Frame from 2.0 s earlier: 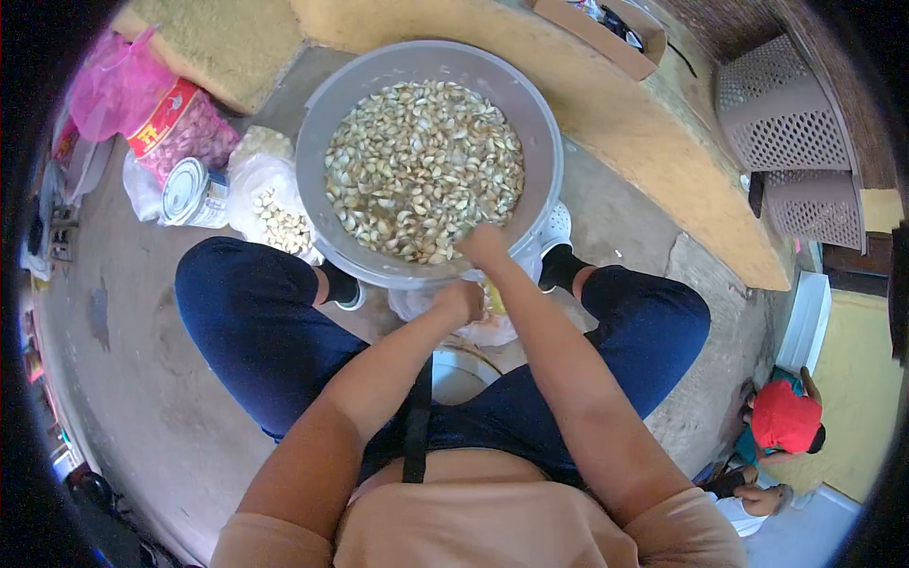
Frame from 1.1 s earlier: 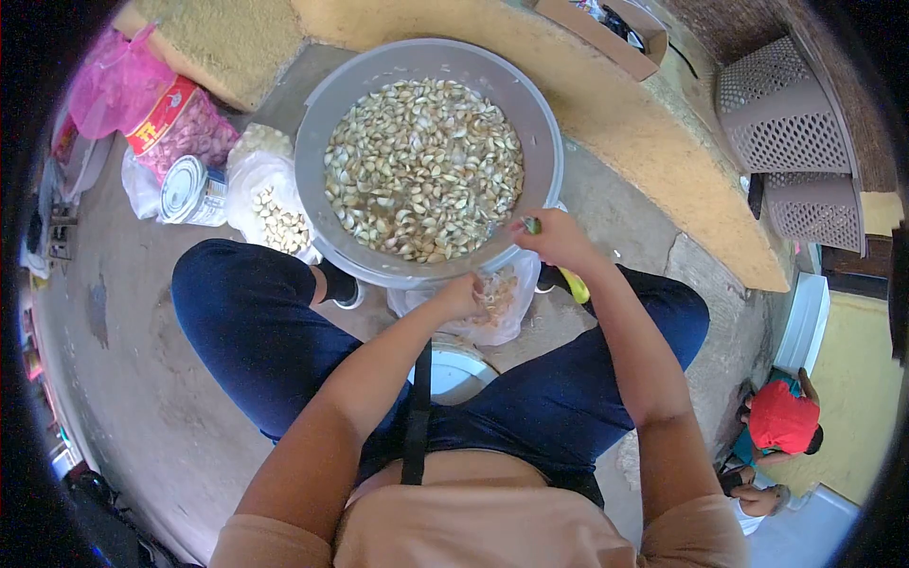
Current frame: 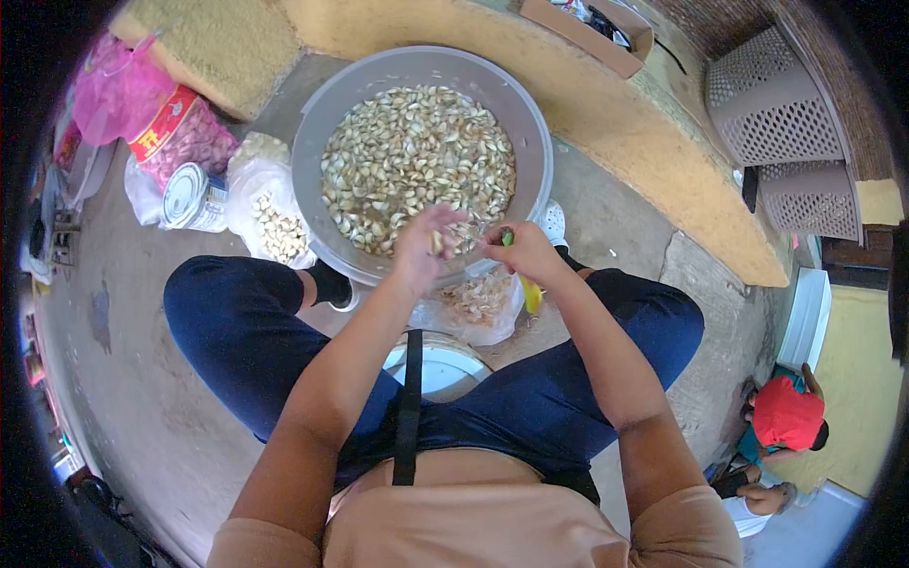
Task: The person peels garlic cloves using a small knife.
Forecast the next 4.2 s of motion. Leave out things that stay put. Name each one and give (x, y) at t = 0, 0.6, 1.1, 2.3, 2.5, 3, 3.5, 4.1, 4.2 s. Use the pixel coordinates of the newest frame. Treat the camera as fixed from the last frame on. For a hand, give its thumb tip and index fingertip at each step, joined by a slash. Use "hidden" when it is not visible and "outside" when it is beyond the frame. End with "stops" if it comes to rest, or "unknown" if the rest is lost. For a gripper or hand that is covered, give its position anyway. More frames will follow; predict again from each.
yellow-green utility knife: (525, 281) (486, 269) (530, 282) (515, 278) (524, 267) (523, 271) (529, 277) (512, 256) (507, 239)
garlic clove: hidden hidden hidden hidden hidden (274, 187) (399, 169) (438, 172) (436, 163)
left hand: (434, 206)/(448, 209) (405, 187)/(417, 180) (412, 183)/(426, 184) (432, 201)/(428, 194) (313, 175)/(306, 163) (274, 165)/(288, 160) (407, 178)/(414, 161) (441, 183)/(441, 188) (438, 176)/(439, 173)
right hand: (484, 254)/(489, 250) (484, 285)/(484, 274) (478, 257)/(476, 240) (477, 208)/(465, 221) (479, 212)/(470, 218) (477, 244)/(472, 234) (472, 242)/(478, 229) (452, 201)/(464, 200) (461, 182)/(466, 183)

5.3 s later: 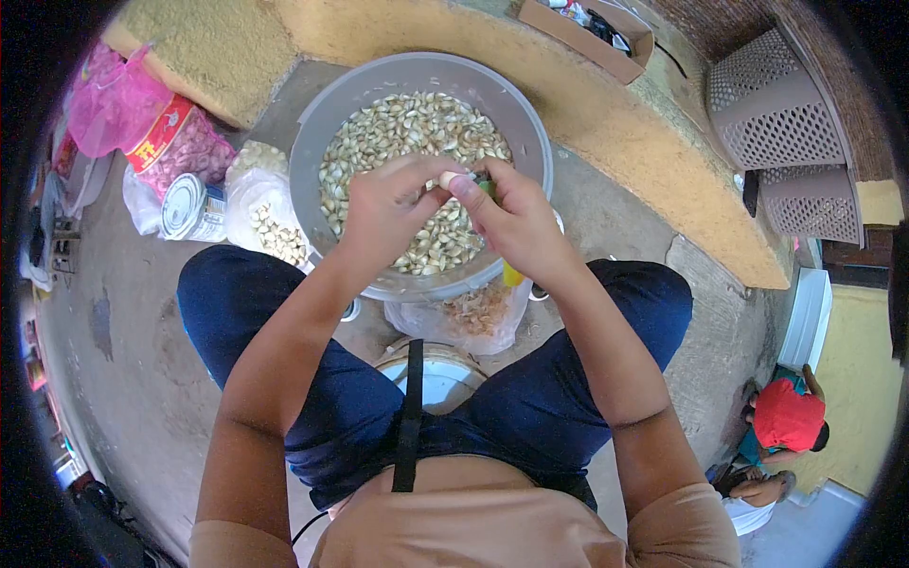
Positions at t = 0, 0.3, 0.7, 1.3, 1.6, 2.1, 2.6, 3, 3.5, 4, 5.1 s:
yellow-green utility knife: (508, 264) (510, 274) (514, 275) (466, 203) (512, 243) (506, 239) (512, 233) (500, 207) (500, 204) (505, 198) (507, 238)
garlic clove: (450, 180) (451, 181) (450, 186) (449, 178) (448, 174) (458, 175) (463, 168) (459, 164) (466, 173) (465, 175) (466, 182)
left hand: (445, 189)/(452, 169) (445, 188)/(454, 168) (443, 195)/(451, 174) (432, 197)/(447, 174) (456, 192)/(468, 165) (465, 194)/(472, 157) (451, 185)/(445, 181) (451, 179)/(443, 177) (457, 188)/(452, 188) (454, 189)/(451, 191) (450, 189)/(447, 188)
right hand: (450, 185)/(470, 200) (454, 184)/(470, 209) (454, 188)/(473, 208) (441, 206)/(469, 195) (467, 181)/(472, 180) (465, 184)/(467, 180) (468, 188)/(470, 161) (475, 203)/(480, 175) (474, 204)/(484, 177) (475, 198)/(485, 179) (460, 195)/(467, 177)

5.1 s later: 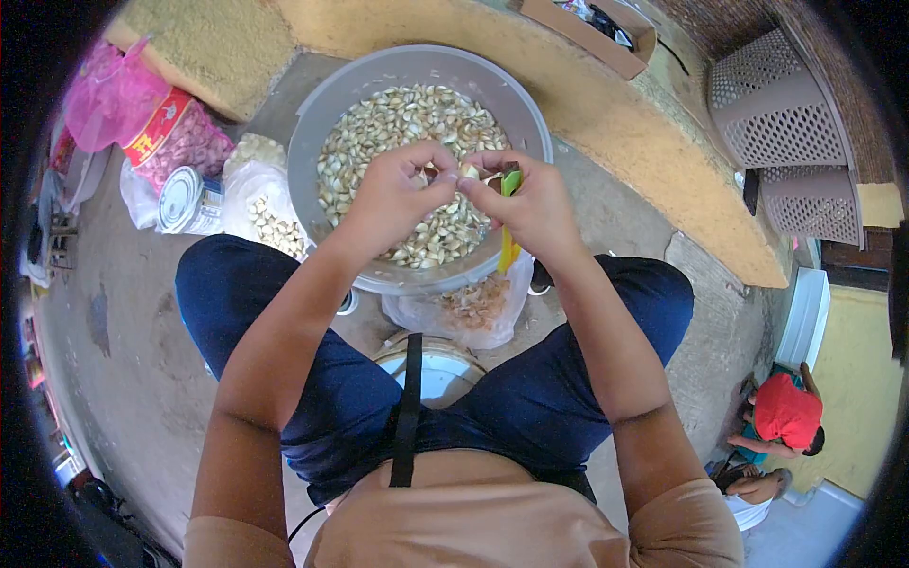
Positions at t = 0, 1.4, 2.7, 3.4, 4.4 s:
yellow-green utility knife: (508, 230) (497, 244) (560, 209) (540, 263) (563, 284)
garlic clove: (467, 173) (473, 203) (454, 202) (431, 198) hidden
left hand: (451, 181)/(448, 179) (457, 185)/(454, 185) (451, 205)/(448, 197) (429, 208)/(435, 196) (247, 179)/(245, 183)
right hand: (461, 187)/(468, 168) (485, 180)/(470, 186) (474, 220)/(474, 209) (486, 281)/(486, 263) (505, 302)/(505, 295)

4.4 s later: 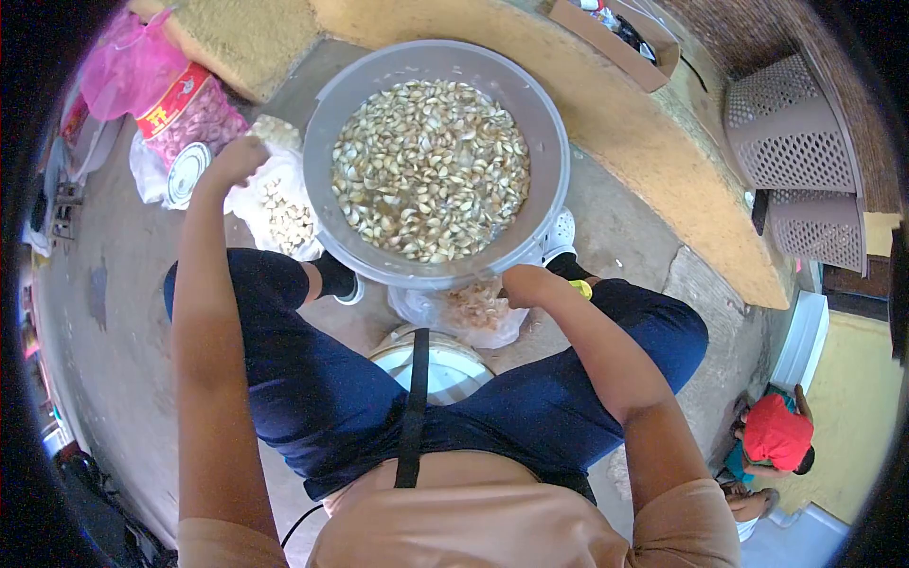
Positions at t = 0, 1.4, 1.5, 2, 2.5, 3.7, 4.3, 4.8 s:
yellow-green utility knife: (574, 288) (524, 205) (524, 204) (523, 194) (517, 167) (544, 178) (535, 172) (544, 208)
garlic clove: hidden (475, 150) (476, 149) (492, 154) (486, 157) (485, 153) (490, 167) (501, 147)
left hand: (265, 157)/(262, 162) (468, 162)/(472, 139) (473, 163)/(472, 141) (488, 174)/(486, 154) (481, 176)/(489, 149) (475, 161)/(495, 133) (473, 173)/(495, 150) (489, 158)/(487, 145)
right hand: (516, 302)/(516, 295) (482, 164)/(497, 180) (483, 162)/(501, 179) (490, 158)/(505, 180) (493, 155)/(501, 174) (503, 170)/(511, 153) (500, 173)/(514, 153) (520, 146)/(518, 151)

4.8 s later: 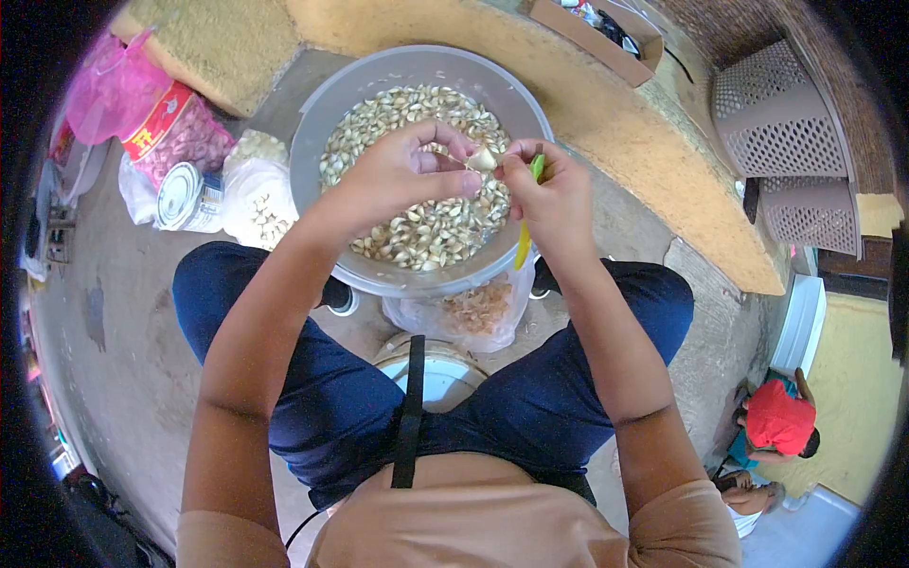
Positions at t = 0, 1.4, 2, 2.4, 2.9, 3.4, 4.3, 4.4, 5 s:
yellow-green utility knife: (528, 220) (539, 220) (572, 266) (569, 273) (564, 277) (530, 237) (528, 242) (528, 242) (537, 240)
garlic clove: (481, 160) (460, 138) (443, 136) (450, 137) (451, 132) (483, 165) (486, 177) (485, 176) (508, 173)
left hand: (469, 174)/(467, 159) (439, 136)/(430, 142) (416, 136)/(409, 137) (421, 136)/(411, 137) (425, 130)/(420, 133) (460, 167)/(451, 165) (458, 166)/(451, 161) (460, 166)/(453, 160) (443, 154)/(438, 156)
right hand: (501, 158)/(499, 163) (527, 140)/(517, 150) (501, 267)/(501, 260) (509, 285)/(507, 276) (504, 282)/(503, 276) (485, 184)/(492, 165) (487, 195)/(476, 166) (485, 194)/(476, 167) (501, 199)/(492, 176)

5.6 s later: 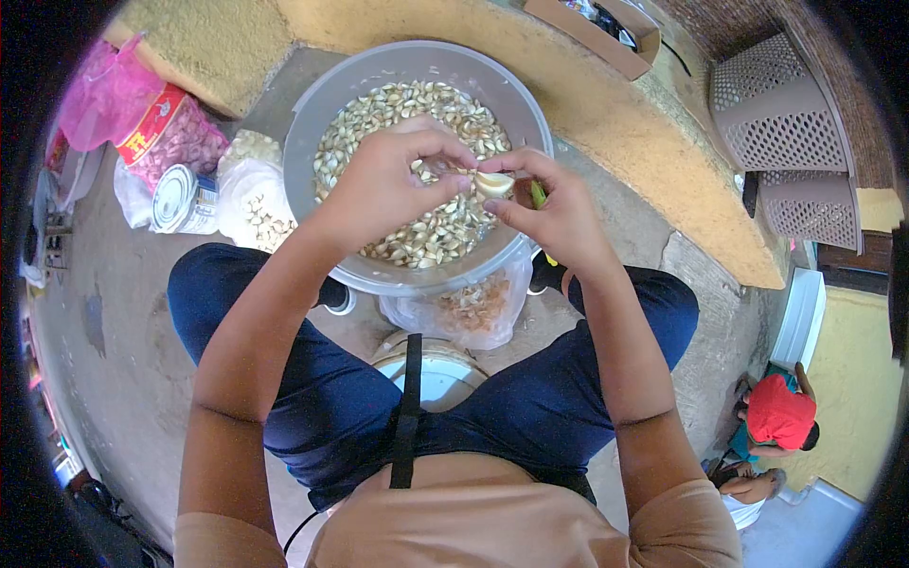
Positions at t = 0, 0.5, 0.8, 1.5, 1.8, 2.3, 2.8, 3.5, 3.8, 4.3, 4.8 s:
yellow-green utility knife: (541, 210) (530, 201) (520, 202) (534, 243) (530, 243) (528, 252) (513, 256) (504, 261) (502, 262) (498, 265) (495, 268)
garlic clove: (493, 183) (489, 194) (480, 201) (478, 187) (477, 186) (491, 171) (486, 178) (485, 171) (488, 170) stops
left hand: (463, 180)/(468, 167) (464, 198)/(469, 184) (452, 205)/(456, 193) (454, 200)/(454, 186) (450, 181)/(447, 172) (437, 169)/(429, 162) (443, 175)/(438, 164) (455, 167)/(456, 156) (464, 174)/(466, 158) (466, 171)/(460, 163) (483, 188)/(472, 180)
right hand: (489, 210)/(487, 173) (487, 214)/(493, 183) (483, 219)/(485, 190) (479, 216)/(473, 183) (476, 212)/(472, 181) (500, 178)/(488, 170) (503, 162)/(482, 184) (506, 161)/(484, 180) (507, 161)/(487, 177) (504, 163)/(483, 179) (514, 159)/(496, 179)

